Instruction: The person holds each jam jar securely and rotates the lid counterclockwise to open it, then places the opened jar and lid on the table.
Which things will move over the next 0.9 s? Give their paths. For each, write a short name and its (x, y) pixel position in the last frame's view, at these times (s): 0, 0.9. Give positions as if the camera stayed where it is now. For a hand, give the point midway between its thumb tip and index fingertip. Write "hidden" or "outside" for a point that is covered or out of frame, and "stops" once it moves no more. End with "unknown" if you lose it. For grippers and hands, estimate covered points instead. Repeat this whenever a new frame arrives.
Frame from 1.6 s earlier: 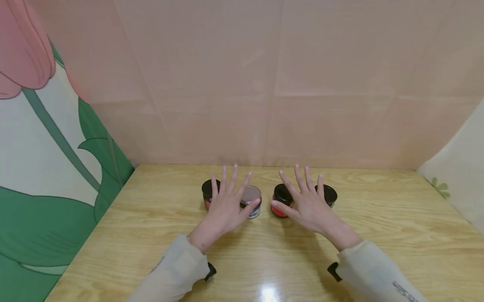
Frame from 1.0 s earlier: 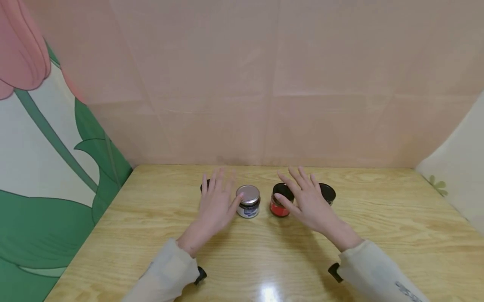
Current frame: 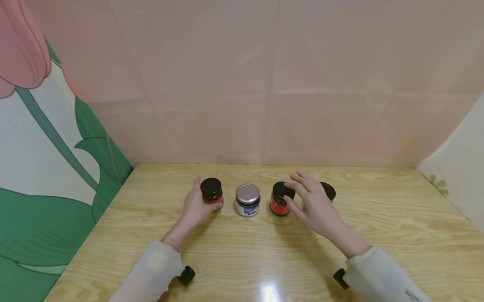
left hand: (219, 190) (223, 199)

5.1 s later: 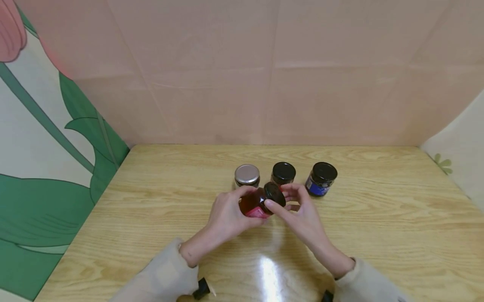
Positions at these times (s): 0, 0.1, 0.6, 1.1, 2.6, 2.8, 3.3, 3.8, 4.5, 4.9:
jam jar with pink label: (256, 203) (256, 203) (256, 203) (255, 203) (254, 204) (251, 203) (234, 195) (226, 191) (219, 184) (215, 183)
black jar lid with white lining: (275, 195) (274, 195) (274, 193) (271, 193) (276, 193) (276, 192) (266, 197) (252, 209) (242, 215) (233, 216)
left hand: (270, 206) (271, 206) (270, 206) (269, 206) (268, 208) (264, 206) (246, 198) (237, 194) (230, 187) (226, 185)
right hand: (283, 195) (283, 196) (283, 198) (282, 194) (282, 192) (284, 192) (274, 200) (258, 210) (248, 217) (241, 218)

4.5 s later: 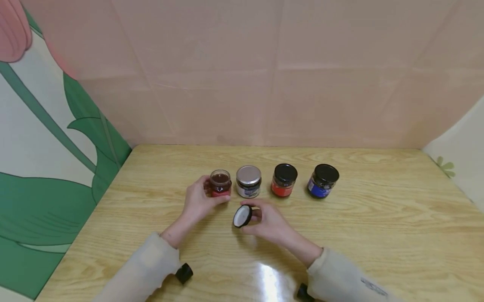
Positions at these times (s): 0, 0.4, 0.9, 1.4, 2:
black jar lid with white lining: (243, 216) (234, 217) (227, 216) stops
left hand: (231, 188) (227, 185) (226, 182) (226, 182) (224, 177)
right hand: (249, 218) (242, 219) (236, 219) (234, 219) (236, 214)

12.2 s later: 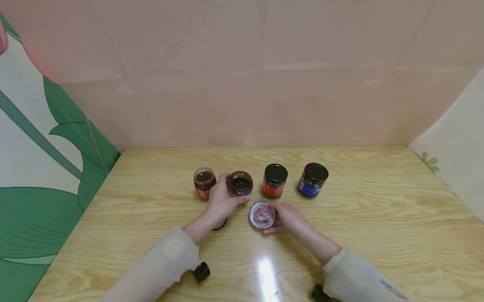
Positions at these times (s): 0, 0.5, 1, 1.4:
silver jar lid: (262, 216) (257, 215) (245, 219) (247, 217)
right hand: (274, 208) (268, 208) stops

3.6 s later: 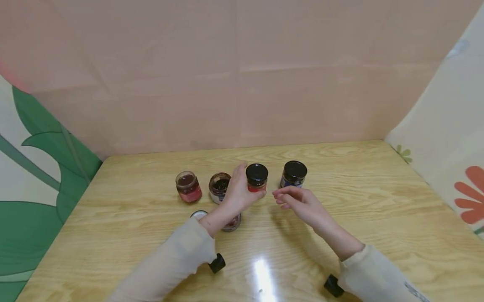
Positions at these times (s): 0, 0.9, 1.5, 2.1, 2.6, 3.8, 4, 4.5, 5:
jam jar with red label: (256, 184) (257, 183) (262, 182) (263, 184) (260, 187) (259, 193) stops
black jar lid: (256, 172) (257, 173) (263, 170) (266, 172) (271, 174) (274, 180) stops
left hand: (265, 176) (267, 183) (273, 180) (275, 184) (275, 190) (274, 195) stops
right hand: (286, 194) (288, 196) (296, 188) (290, 181) (283, 178) (282, 181) (281, 180) stops

